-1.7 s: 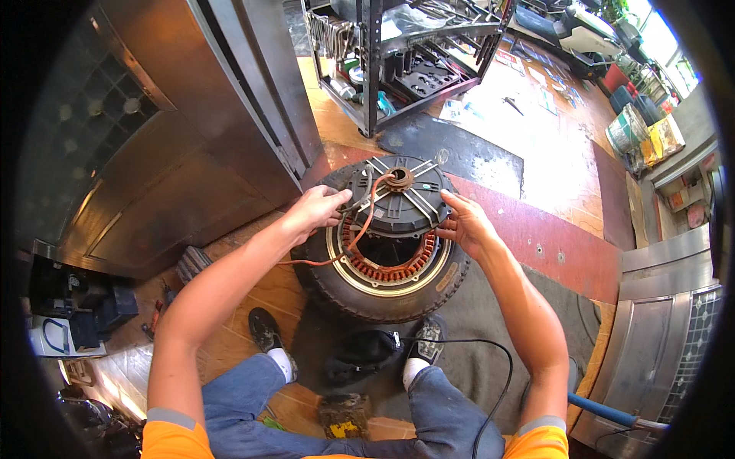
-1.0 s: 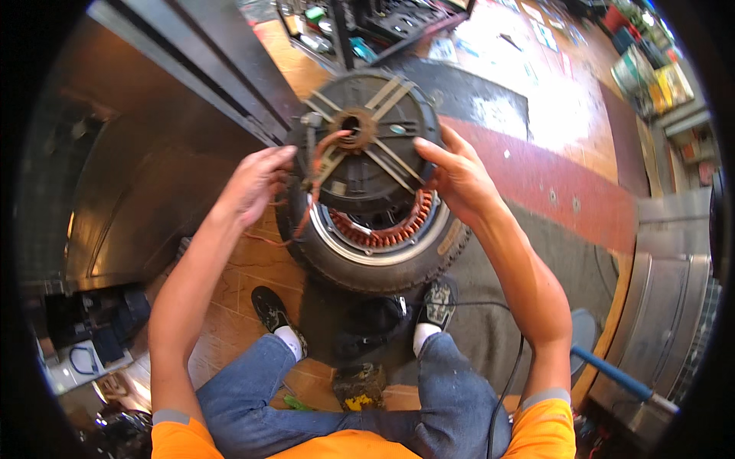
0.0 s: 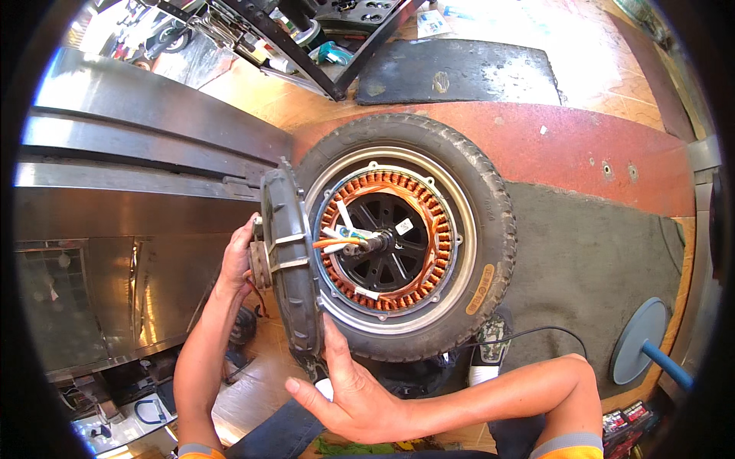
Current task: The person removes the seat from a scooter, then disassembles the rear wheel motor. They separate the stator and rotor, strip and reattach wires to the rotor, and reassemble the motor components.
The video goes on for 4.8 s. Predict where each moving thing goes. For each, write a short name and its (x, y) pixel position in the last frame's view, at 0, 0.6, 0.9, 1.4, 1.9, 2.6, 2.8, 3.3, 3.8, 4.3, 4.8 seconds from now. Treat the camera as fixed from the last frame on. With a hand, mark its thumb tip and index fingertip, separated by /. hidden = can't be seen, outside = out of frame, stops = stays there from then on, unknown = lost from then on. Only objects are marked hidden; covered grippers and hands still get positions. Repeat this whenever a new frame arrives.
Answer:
round black motor cover: (287, 255) (383, 228) (393, 222) (389, 217) (366, 213) (308, 323) (278, 334) (219, 365) (227, 370) (240, 366) (246, 373)
orange motor cable with connector: (262, 304) (355, 357) (374, 380) (367, 345) (349, 286) (267, 333) (223, 352) (194, 361) (209, 361) (218, 364) (205, 402)
small black rubber ring: hidden (335, 372) (367, 388) hidden hidden hidden hidden hidden hidden hidden hidden
left hand: (256, 224)/(275, 215) (254, 264)/(273, 268) (258, 278)/(277, 273) (263, 266)/(274, 250) (312, 364)/(308, 357) (235, 421)/(226, 404) (202, 445)/(201, 433) outside/(165, 440) (194, 457)/(183, 446) (204, 454)/(195, 445) outside
right hand: (290, 388)/(316, 303) (413, 290)/(422, 242) (430, 276)/(430, 229) (388, 297)/(386, 245) (370, 302)/(361, 250) (284, 449)/(264, 414) (248, 457)/(230, 428) outside outside outside/(213, 457) outside/(194, 438)

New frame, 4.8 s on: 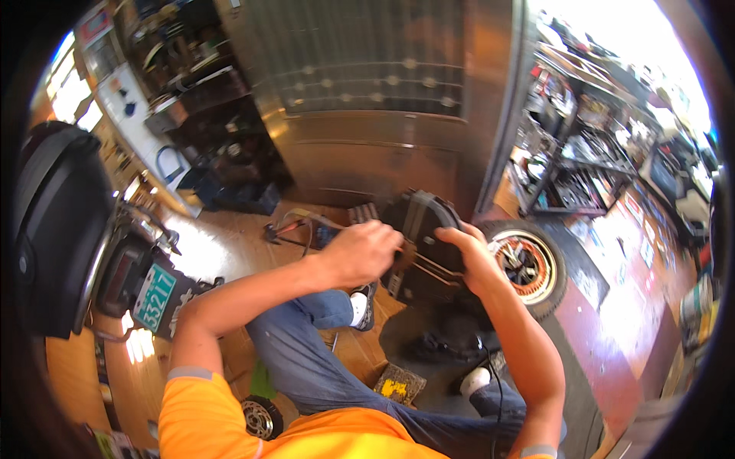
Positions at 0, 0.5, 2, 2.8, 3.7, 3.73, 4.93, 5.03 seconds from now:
round black motor cover: (423, 246) (422, 258) (447, 259) (507, 257) (488, 289) (490, 288) (492, 251) (492, 251)
orange motor cable with connector: (333, 224) (379, 229) (396, 264) (433, 237) (451, 269) (454, 271) (480, 234) (479, 234)
small black rubber ring: hidden hidden hidden (381, 228) (414, 271) (417, 274) (441, 252) (441, 260)
left hand: (388, 255)/(388, 248) (410, 282)/(404, 278) (394, 270)/(392, 264) (398, 235)/(385, 234) (421, 285)/(425, 265) (422, 287)/(427, 266) (431, 248)/(446, 245) (431, 252)/(447, 249)
right hand: (444, 230)/(434, 224) (452, 285)/(435, 287) (429, 285)/(410, 281) (568, 254)/(560, 252) (510, 299)/(504, 294) (510, 298)/(504, 292) (491, 245)/(488, 240) (492, 246)/(490, 239)

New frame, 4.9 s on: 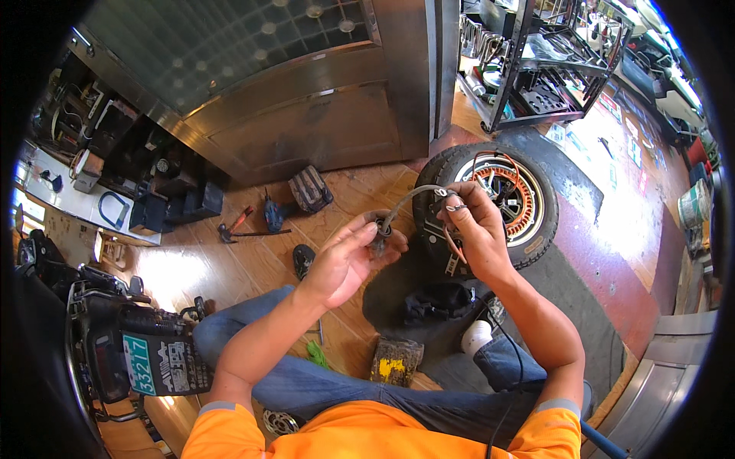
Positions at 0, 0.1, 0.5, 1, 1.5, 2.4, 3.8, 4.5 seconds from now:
orange motor cable with connector: (431, 189) (429, 189) (442, 199) (416, 227) (428, 241) (407, 237) (387, 235) (376, 249)
small black rubber ring: (382, 227) (386, 237) (384, 240) (409, 228) (427, 213) (406, 214) (395, 232) (376, 232)
left hand: (368, 226)/(388, 214) (369, 230)/(391, 219) (372, 237)/(388, 225) (418, 242)/(418, 215) (397, 201)/(428, 198) (395, 226)/(389, 201) (385, 241)/(384, 223) (364, 240)/(361, 223)
right hand: (449, 201)/(444, 192) (450, 203)/(446, 192) (466, 192)/(465, 180) (428, 238)/(413, 201) (433, 219)/(429, 208) (415, 227)/(409, 209) (393, 246)/(393, 215) (385, 244)/(384, 221)

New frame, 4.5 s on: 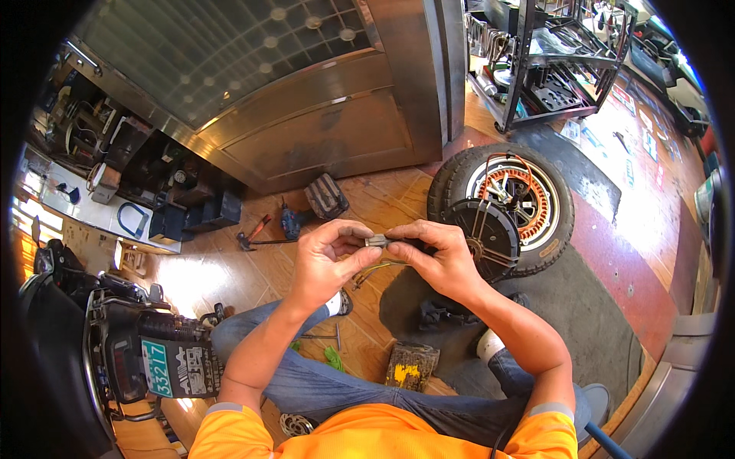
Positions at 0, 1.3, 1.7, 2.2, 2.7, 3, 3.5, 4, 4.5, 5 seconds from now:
orange motor cable with connector: (385, 258) (389, 266) (391, 270) (390, 274) (389, 266) (390, 265) (387, 259) (380, 253) (374, 260) (372, 264)
small black rubber ring: (385, 241) (388, 240) (391, 248) (389, 255) (386, 255) (390, 257) (379, 256) (358, 243) (360, 253) (358, 250)
left hand: (372, 249)/(369, 233) (380, 253)/(383, 234) (384, 259)/(386, 243) (382, 261)/(384, 254) (379, 262)/(375, 254) (379, 266)/(382, 254) (371, 253)/(370, 243) (344, 237)/(343, 225) (351, 257)/(351, 246) (351, 252)/(360, 234)
right hand: (393, 253)/(392, 230) (394, 251)/(391, 234) (403, 256)/(396, 239) (401, 259)/(395, 249) (398, 259)/(394, 252) (397, 261)/(394, 247) (389, 258)/(382, 245) (373, 256)/(374, 242) (360, 269)/(359, 242) (364, 252)/(367, 245)

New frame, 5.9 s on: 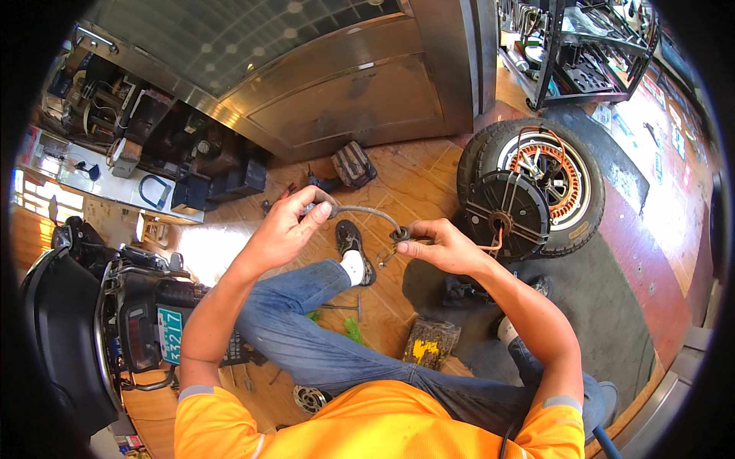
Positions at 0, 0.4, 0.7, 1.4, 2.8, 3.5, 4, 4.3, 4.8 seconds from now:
orange motor cable with connector: (393, 224) (380, 232) (380, 237) (388, 237) (398, 247) (401, 253) (397, 260) stops
small black rubber ring: (400, 234) (367, 221) (368, 227) (374, 229) (388, 239) (394, 242) stops
left hand: (332, 209)/(330, 210) (353, 225)/(356, 220) (354, 228)/(355, 224) (361, 240)/(361, 232) (376, 247)/(378, 232) (377, 250)/(379, 235) (374, 254)/(375, 236) (377, 252)/(380, 237) (380, 252)/(379, 239)
right hand: (398, 252)/(399, 241) (374, 240)/(371, 213) (372, 244)/(364, 209) (374, 248)/(369, 217) (386, 253)/(389, 223) (400, 244)/(390, 229) (401, 240)/(391, 230) (403, 238)/(389, 233) (394, 257)/(386, 237)

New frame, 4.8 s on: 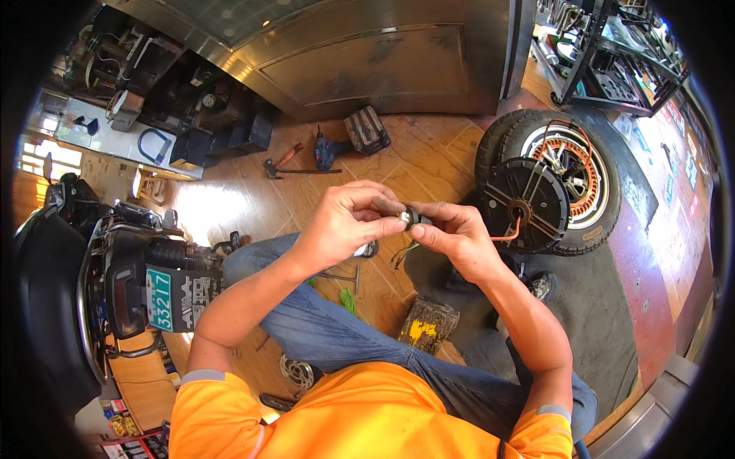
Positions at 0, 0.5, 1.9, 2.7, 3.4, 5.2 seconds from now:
round black motor cover: (524, 204) (524, 204) (454, 237) (382, 138) (415, 39) (429, 146)
orange motor cable with connector: (416, 235) (473, 239) (401, 248) (258, 104) (253, 23) (277, 182)
small black rubber ring: (412, 218) (363, 202) (397, 225) stops
left hand: (399, 225)/(400, 211) (365, 186)/(370, 180) (384, 260)/(379, 248) (238, 133)/(269, 103) (228, 33)/(250, 10) (266, 222)/(256, 152)
right hand: (413, 233)/(406, 210) (404, 242)/(407, 221) (489, 243)/(484, 235) (435, 125)/(436, 119) (554, 64)/(520, 19) (524, 189)/(506, 139)

